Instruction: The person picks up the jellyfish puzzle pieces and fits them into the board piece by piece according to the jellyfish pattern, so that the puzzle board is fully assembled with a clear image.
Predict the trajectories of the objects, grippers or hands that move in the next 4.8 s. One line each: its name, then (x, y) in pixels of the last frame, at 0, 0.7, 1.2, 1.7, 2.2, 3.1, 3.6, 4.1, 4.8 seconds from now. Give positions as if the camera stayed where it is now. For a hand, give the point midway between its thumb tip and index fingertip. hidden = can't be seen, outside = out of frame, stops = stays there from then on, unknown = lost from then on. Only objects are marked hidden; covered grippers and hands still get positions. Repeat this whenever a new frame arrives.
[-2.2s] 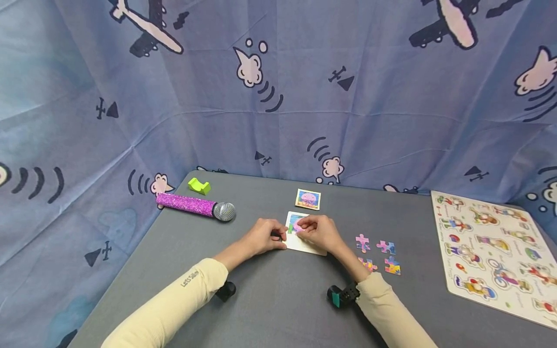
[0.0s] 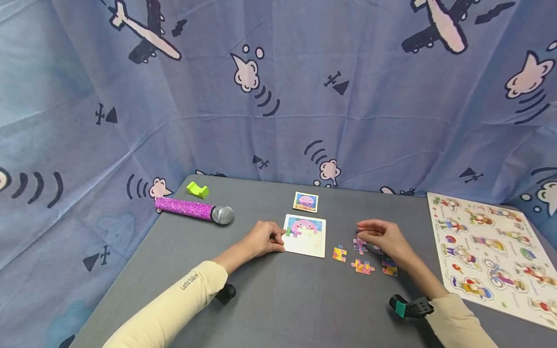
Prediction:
pink puzzle piece: (359, 245) (359, 244) (357, 240) (357, 236) (358, 232) (348, 229) (333, 228) (317, 228) (305, 230)
right hand: (367, 229) (371, 242) (370, 239) (370, 236) (371, 234) (361, 231) (346, 229) (331, 229) (319, 232)

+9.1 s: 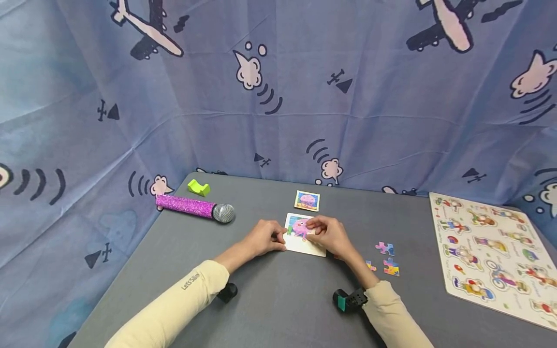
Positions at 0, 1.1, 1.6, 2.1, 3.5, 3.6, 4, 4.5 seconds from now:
pink and blue puzzle piece: (386, 248) (386, 248) (386, 248) (386, 248) (387, 243) (386, 243) (378, 239) (364, 235)
right hand: (316, 231) (342, 223) (365, 225) (388, 233) (399, 240) (399, 240) (392, 238) (378, 235)

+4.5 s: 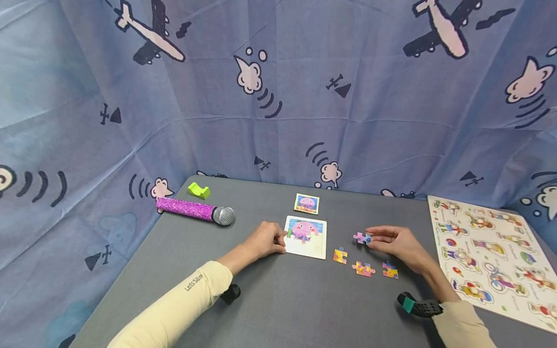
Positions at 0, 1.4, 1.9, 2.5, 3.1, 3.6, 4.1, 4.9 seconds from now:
pink and blue puzzle piece: (363, 238) (317, 235) stops
right hand: (376, 237) (331, 235) (328, 236) (329, 234) (330, 235) (354, 243) (354, 255) (353, 245)

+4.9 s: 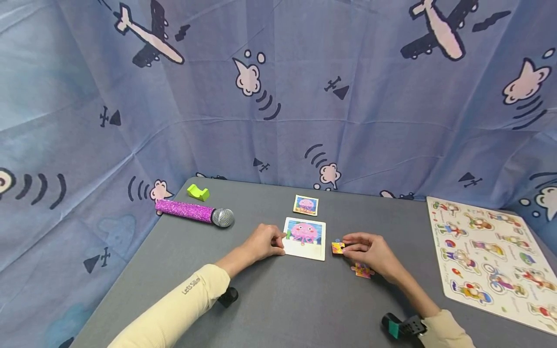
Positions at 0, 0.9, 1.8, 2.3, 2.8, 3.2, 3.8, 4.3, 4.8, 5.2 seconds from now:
yellow corner puzzle piece: (339, 247) (324, 244) (300, 243) (292, 244) stops
right hand: (353, 246) (338, 243) (315, 242) (305, 245) (304, 244) (303, 244) (303, 244) (310, 239) (329, 244) (347, 253)

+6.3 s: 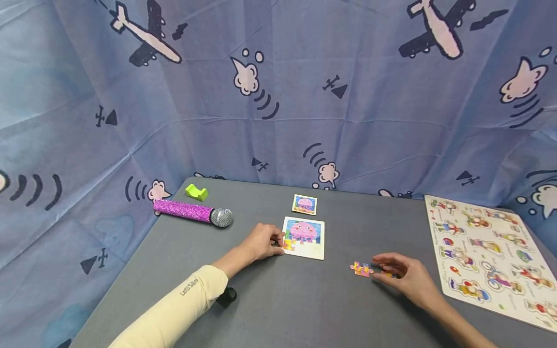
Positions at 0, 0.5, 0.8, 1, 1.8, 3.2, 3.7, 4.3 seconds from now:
orange and pink puzzle piece: (362, 270) (361, 270) (362, 267) (361, 263) (349, 258) (312, 244) (300, 244) (300, 245)
right hand: (381, 266) (373, 269) (373, 266) (374, 262) (363, 256) (326, 243) (314, 243) (314, 244)

